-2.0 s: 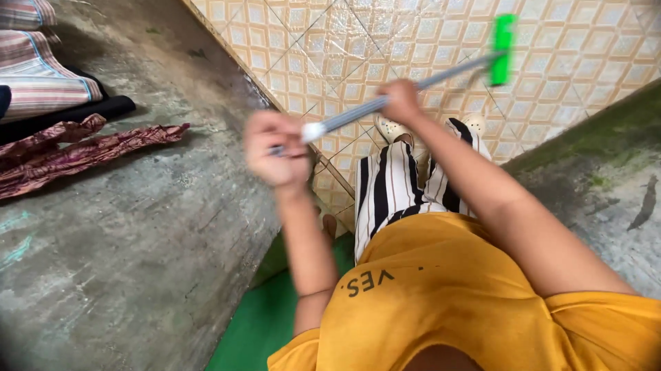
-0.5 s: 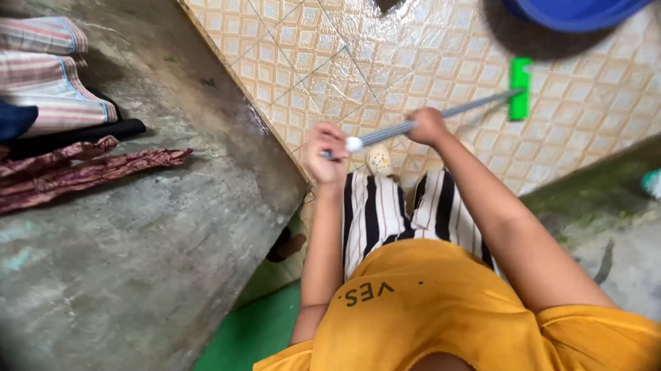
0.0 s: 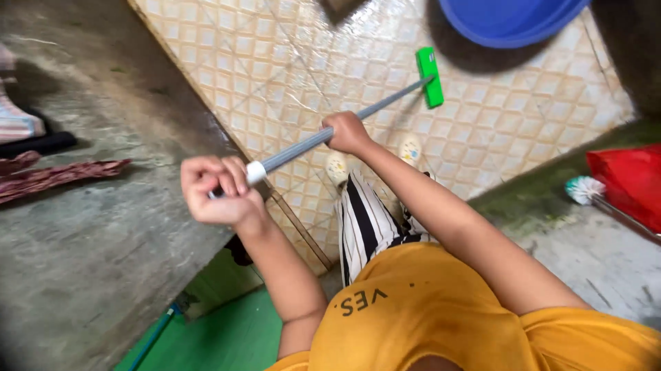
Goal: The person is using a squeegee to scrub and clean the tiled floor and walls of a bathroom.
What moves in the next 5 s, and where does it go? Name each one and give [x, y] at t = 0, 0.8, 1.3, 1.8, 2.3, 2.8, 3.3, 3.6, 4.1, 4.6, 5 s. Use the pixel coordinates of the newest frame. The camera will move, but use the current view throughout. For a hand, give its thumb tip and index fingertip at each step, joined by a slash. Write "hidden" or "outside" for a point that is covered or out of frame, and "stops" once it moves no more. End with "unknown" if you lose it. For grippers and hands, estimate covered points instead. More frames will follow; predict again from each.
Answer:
green floor scrubber with long gray striped handle: [359, 115] [368, 145] [381, 103] [417, 139] [318, 116] [216, 161] [265, 125] [190, 170] [292, 105] [216, 165] [339, 121]
left hand: [216, 186]/[223, 173] [241, 269]/[240, 262] [281, 226]/[284, 219] [301, 183]/[306, 178] [204, 218]/[205, 210] [67, 280]/[72, 273] [150, 220]/[155, 221] [25, 303]/[30, 294] [196, 199]/[195, 192] [77, 293]/[87, 284] [237, 216]/[240, 212]
right hand: [326, 136]/[328, 135] [330, 175]/[333, 173] [339, 133]/[352, 133] [375, 147]/[384, 149] [296, 139]/[307, 139] [211, 182]/[220, 182] [271, 146]/[278, 142] [204, 193]/[202, 191] [294, 132]/[294, 125] [229, 184]/[228, 181] [330, 143]/[329, 136]

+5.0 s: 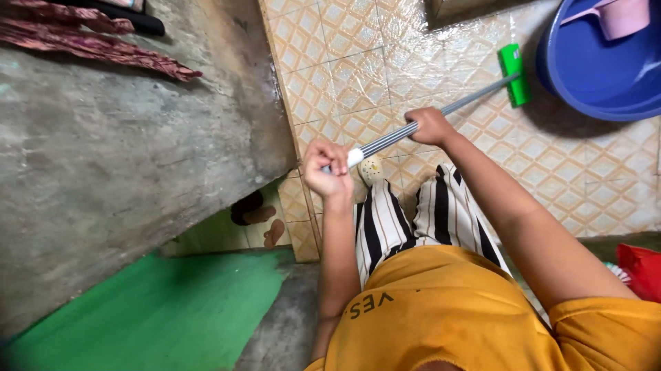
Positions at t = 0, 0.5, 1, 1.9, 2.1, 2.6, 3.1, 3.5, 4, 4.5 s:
green floor scrubber with long gray striped handle: [444, 111] [376, 196] [401, 171] [245, 215] [304, 205] [209, 224] [284, 208] [197, 232] [252, 210] [250, 214]
left hand: [326, 160]/[329, 158] [276, 286]/[289, 259] [290, 220]/[322, 222] [74, 298]/[119, 286] [158, 264]/[190, 261] [28, 333]/[75, 318] [148, 277]/[175, 273] [21, 342]/[70, 327] [92, 282]/[122, 280] [77, 321]/[121, 307]
right hand: [404, 132]/[406, 126] [372, 191]/[373, 189] [400, 167]/[403, 167] [276, 204]/[280, 203] [320, 200]/[327, 194] [237, 215]/[243, 215] [308, 199]/[313, 197] [227, 222]/[230, 220] [276, 202]/[275, 200] [273, 204]/[278, 201]

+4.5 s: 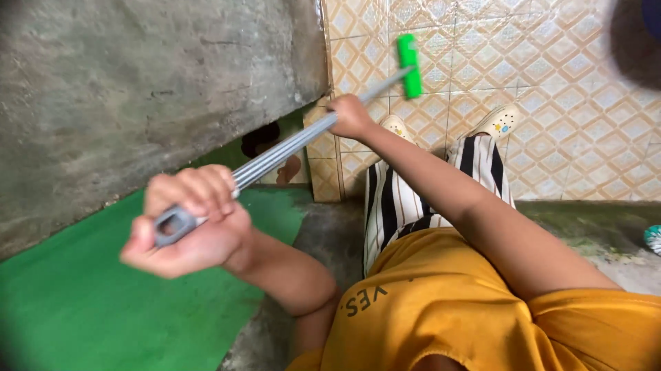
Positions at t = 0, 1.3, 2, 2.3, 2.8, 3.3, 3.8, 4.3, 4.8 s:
green floor scrubber with long gray striped handle: [326, 122] [556, 80] outside outside outside outside outside outside outside
left hand: [139, 232]/[196, 218] [455, 133]/[486, 138] outside outside outside outside outside outside outside
right hand: [327, 122]/[334, 118] [500, 95]/[500, 93] [571, 74]/[573, 69] [641, 84]/[648, 85] outside outside outside outside outside

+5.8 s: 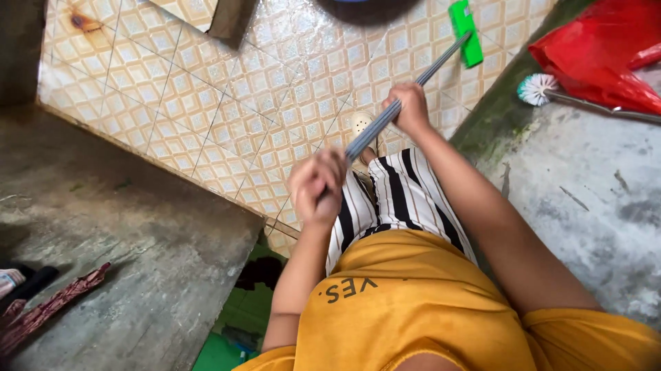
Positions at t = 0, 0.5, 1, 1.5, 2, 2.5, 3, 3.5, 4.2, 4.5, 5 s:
green floor scrubber with long gray striped handle: [415, 86] [388, 144] [410, 114] [406, 165] [431, 166] [427, 232] [449, 190] [477, 152] [495, 118] [465, 162] [459, 108]
left hand: [321, 186]/[334, 193] [288, 221]/[298, 226] [299, 173]/[304, 181] [362, 295]/[352, 297] [402, 251]/[394, 261] [414, 327]/[404, 324] [387, 324]/[399, 318] [288, 208]/[278, 179] [337, 161]/[319, 122] [335, 140]/[315, 98] [306, 138]/[282, 98]
right hand: [382, 103]/[393, 109] [361, 140]/[368, 147] [378, 111]/[385, 119] [382, 158]/[396, 165] [424, 161]/[441, 140] [407, 222]/[416, 227] [439, 237]/[441, 227] [452, 209]/[456, 202] [454, 197]/[464, 181] [440, 249]/[447, 232] [429, 181]/[437, 160]

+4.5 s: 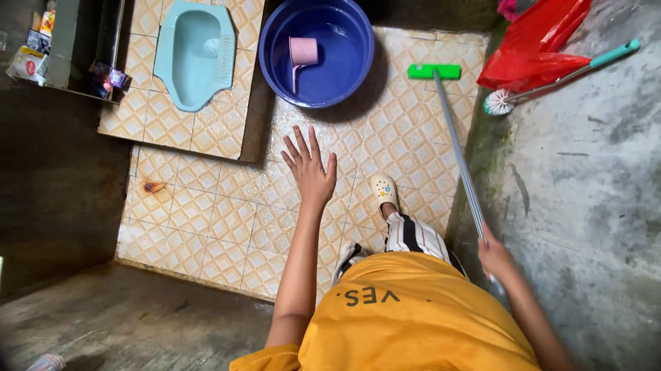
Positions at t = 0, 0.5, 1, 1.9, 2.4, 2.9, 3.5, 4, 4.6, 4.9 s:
green floor scrubber with long gray striped handle: [458, 153] [426, 113] [403, 182] [335, 219] [301, 262] [349, 242] [352, 219] [342, 239] [337, 229] [333, 230]
left hand: [335, 154]/[310, 127] [314, 162]/[288, 137] [300, 172]/[280, 150] [279, 255]/[260, 240] [261, 268]/[241, 257] [269, 264]/[247, 256] [274, 263]/[254, 252] [284, 253]/[264, 241] [276, 260]/[256, 248] [270, 264]/[249, 253]
right hand: [479, 237]/[479, 222] [433, 176]/[434, 161] [476, 267]/[477, 250] [405, 284]/[401, 262] [391, 309]/[383, 289] [455, 291]/[450, 272] [437, 286]/[435, 266] [429, 312]/[426, 288] [419, 292]/[416, 271] [420, 288]/[417, 269]

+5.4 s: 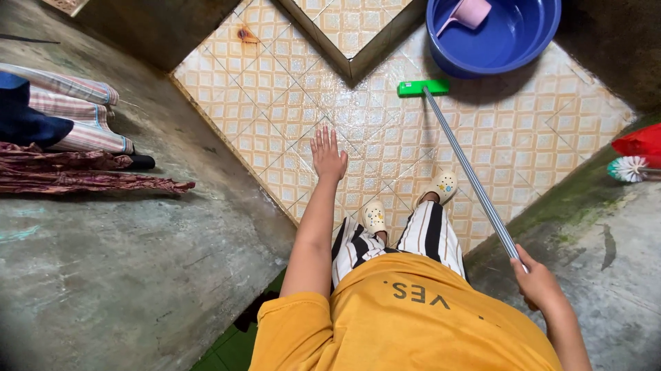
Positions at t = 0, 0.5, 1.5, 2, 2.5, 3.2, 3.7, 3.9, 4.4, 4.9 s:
green floor scrubber with long gray striped handle: [463, 161] [443, 156] [397, 83] [399, 81] [362, 109] [328, 145] [295, 186] [265, 222] [317, 193] [332, 191]
left hand: [345, 149]/[332, 128] [360, 144]/[350, 121] [381, 131]/[398, 101] [410, 120]/[400, 73] [311, 146]/[264, 128] [242, 189]/[244, 171] [205, 223]/[211, 205] [145, 275]/[148, 257] [233, 277]/[253, 238] [245, 251]/[223, 235]
right hand: [513, 257]/[514, 243] [496, 241]/[497, 227] [380, 138]/[369, 124] [384, 125]/[377, 121] [355, 149]/[346, 143] [330, 171]/[323, 164] [311, 192]/[305, 183] [281, 224]/[279, 223] [323, 202]/[328, 198] [336, 208]/[329, 201]

